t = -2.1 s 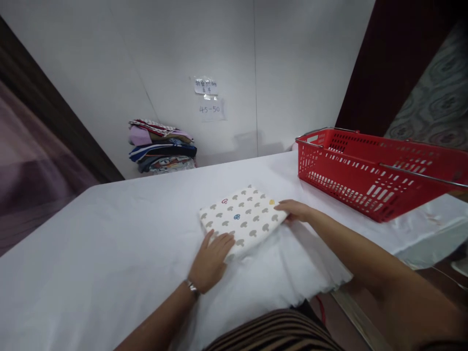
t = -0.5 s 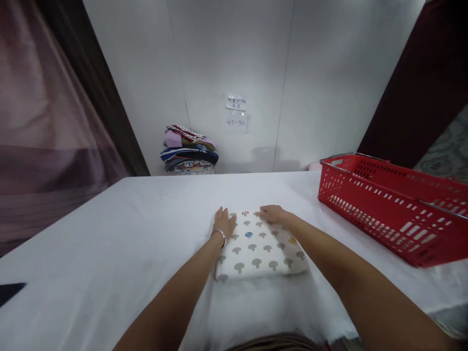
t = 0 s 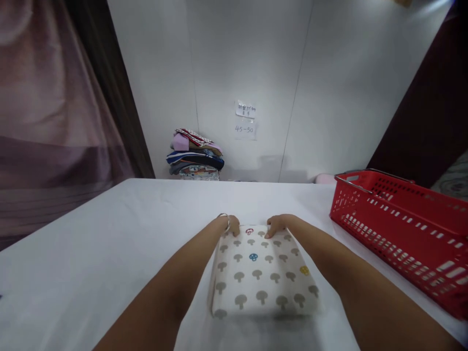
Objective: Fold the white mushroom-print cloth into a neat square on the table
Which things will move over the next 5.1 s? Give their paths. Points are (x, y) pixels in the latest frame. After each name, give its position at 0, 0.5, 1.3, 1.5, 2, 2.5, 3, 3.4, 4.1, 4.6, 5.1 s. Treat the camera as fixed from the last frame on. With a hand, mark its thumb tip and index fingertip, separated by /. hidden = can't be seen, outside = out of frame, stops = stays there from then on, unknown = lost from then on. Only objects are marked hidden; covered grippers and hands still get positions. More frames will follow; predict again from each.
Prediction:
white mushroom-print cloth: (260, 267) (257, 271) (246, 209) (245, 241) stops
left hand: (242, 233)/(241, 227) (237, 237)/(241, 235) (224, 228)/(230, 222) (224, 267)/(232, 260) (235, 270)/(236, 259) (237, 269)/(239, 260) (237, 266)/(236, 265) (231, 264)/(235, 264) (228, 274)/(230, 271) (237, 267)/(238, 267) (238, 266)/(238, 268)
right hand: (270, 238)/(268, 229) (271, 239)/(268, 235) (274, 222)/(268, 217) (274, 263)/(263, 256) (273, 268)/(263, 257) (273, 264)/(263, 260) (275, 259)/(265, 260) (273, 259)/(265, 257) (278, 269)/(265, 263) (265, 263)/(260, 264) (269, 264)/(265, 267)

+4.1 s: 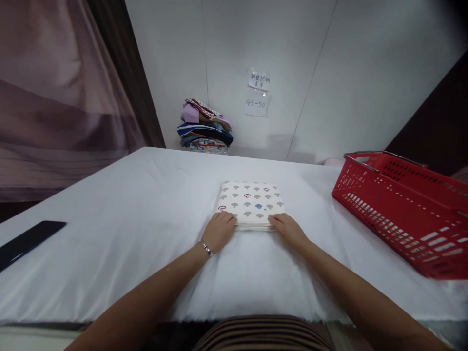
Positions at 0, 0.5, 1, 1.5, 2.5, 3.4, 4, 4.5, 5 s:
left hand: (235, 225)/(237, 224) (242, 221)/(243, 222) (244, 221)/(243, 222) (241, 223)/(240, 227) (244, 217)/(247, 206) (239, 203)/(238, 195) (244, 194)/(239, 187) (237, 190)/(231, 183) (231, 204)/(217, 200)
right hand: (277, 226)/(266, 221) (267, 220)/(262, 221) (270, 221)/(266, 224) (271, 226)/(265, 224) (242, 215)/(242, 201) (260, 205)/(263, 198) (255, 193)/(261, 186) (256, 193)/(261, 185) (277, 203)/(285, 198)

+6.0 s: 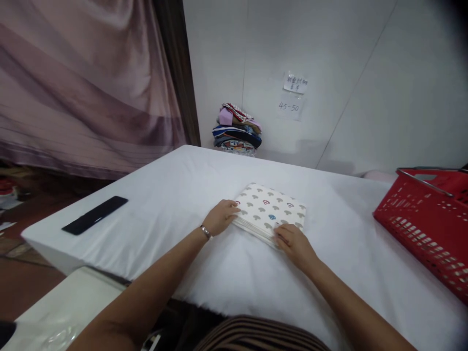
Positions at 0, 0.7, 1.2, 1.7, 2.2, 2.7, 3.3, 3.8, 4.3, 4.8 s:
left hand: (235, 215)/(242, 213) (241, 219)/(246, 216) (240, 220)/(247, 220) (238, 222)/(247, 221) (240, 223)/(246, 221) (240, 223)/(244, 223) (237, 224)/(244, 220) (238, 223)/(243, 222) (253, 224)/(256, 214) (252, 225)/(256, 213)
right hand: (276, 238)/(272, 234) (270, 235)/(265, 232) (267, 232)/(263, 231) (266, 233)/(264, 233) (268, 229)/(264, 231) (268, 236)/(263, 233) (269, 236)/(263, 232) (268, 238)/(260, 233) (269, 240)/(261, 238) (239, 199)/(240, 190)

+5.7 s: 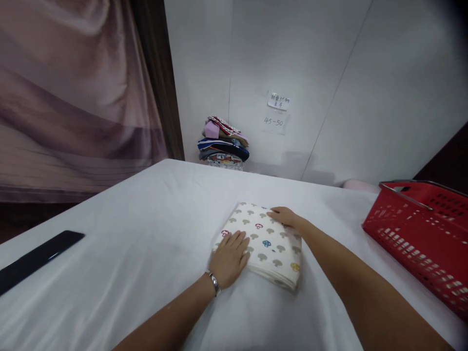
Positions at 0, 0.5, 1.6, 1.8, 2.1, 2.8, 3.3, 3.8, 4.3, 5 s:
white mushroom-print cloth: (262, 240) (276, 267) (269, 270) (273, 266) (273, 267) (296, 254) (297, 255) (302, 260) stops
left hand: (249, 254)/(251, 241) (238, 253)/(244, 241) (241, 277)/(244, 277) (241, 270)/(239, 274) (238, 267)/(228, 252) (265, 242)/(253, 231) (264, 247)/(259, 245) (273, 270)/(262, 277) (265, 271)/(262, 287) (263, 273)/(263, 293)
right hand: (267, 214)/(270, 211) (299, 253)/(302, 258) (262, 233)/(261, 218) (286, 238)/(290, 226) (290, 247)/(289, 238) (319, 251)/(322, 238) (284, 279)/(277, 257) (286, 280)/(273, 270) (268, 263)/(269, 270) (270, 269)/(268, 276)

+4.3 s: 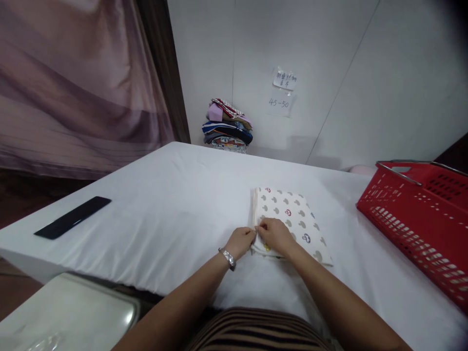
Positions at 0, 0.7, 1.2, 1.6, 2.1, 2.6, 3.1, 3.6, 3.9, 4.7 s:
white mushroom-print cloth: (287, 223) (285, 223) (281, 222) (281, 224) (281, 224) (282, 224) (282, 223) (284, 223) (285, 223) (285, 212)
left hand: (256, 232)/(252, 243) (254, 234)/(252, 247) (255, 239)/(255, 250) (255, 241)/(255, 250) (256, 241)/(255, 250) (254, 240)/(252, 248) (268, 228)/(267, 214) (262, 219)/(259, 210) (262, 212)/(254, 205) (273, 215)/(258, 210)
right hand: (258, 226)/(259, 232) (260, 231)/(258, 236) (264, 194)/(260, 190) (253, 187)/(257, 192) (253, 187)/(257, 189) (250, 191)/(252, 186) (271, 204)/(271, 196) (302, 208)/(306, 200) (307, 217)/(310, 213) (303, 198)/(308, 187)

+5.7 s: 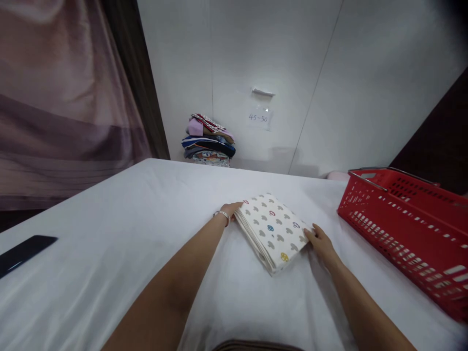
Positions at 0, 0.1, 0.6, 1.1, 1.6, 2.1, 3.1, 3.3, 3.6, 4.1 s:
white mushroom-print cloth: (272, 229) (272, 230) (259, 224) stops
left hand: (244, 203)/(240, 206) (244, 206)/(239, 209) (228, 225)/(220, 233) (229, 227)/(224, 219) (242, 234)/(246, 233) (245, 234)/(247, 237) stops
right hand: (306, 229)/(311, 224) (303, 229)/(308, 222) (284, 208)/(285, 202) (291, 246)/(287, 244) (281, 246)/(275, 243) (282, 248)/(275, 242) (281, 251)/(273, 245) stops

